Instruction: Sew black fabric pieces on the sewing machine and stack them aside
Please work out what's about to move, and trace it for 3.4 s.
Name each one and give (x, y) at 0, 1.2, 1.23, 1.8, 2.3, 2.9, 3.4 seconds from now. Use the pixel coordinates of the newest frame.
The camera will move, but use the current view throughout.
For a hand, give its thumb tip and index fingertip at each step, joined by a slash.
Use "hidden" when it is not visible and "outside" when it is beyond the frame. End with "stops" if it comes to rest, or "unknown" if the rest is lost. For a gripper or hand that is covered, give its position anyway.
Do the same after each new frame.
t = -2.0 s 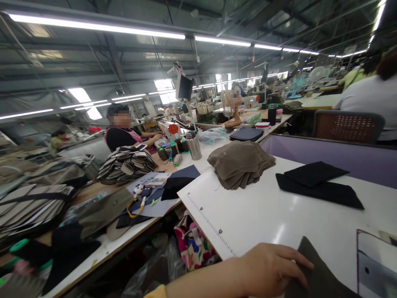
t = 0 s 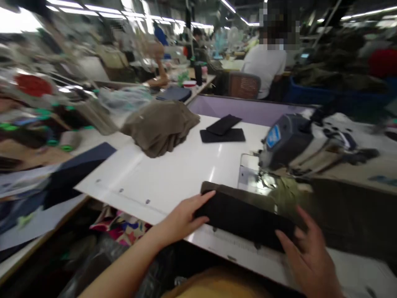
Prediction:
black rectangular fabric piece: (245, 219) (233, 209) (233, 209) (232, 209) (232, 208) (235, 211) (235, 212)
left hand: (208, 217)/(214, 191) (207, 205)/(208, 194) (207, 205)/(208, 194) (208, 204)/(208, 192) (208, 203)/(208, 192) (206, 202)/(210, 194) (205, 199)/(209, 192)
right hand: (288, 235)/(299, 211) (272, 224)/(265, 216) (272, 224)/(265, 216) (271, 222)/(264, 215) (270, 220)/(264, 212) stops

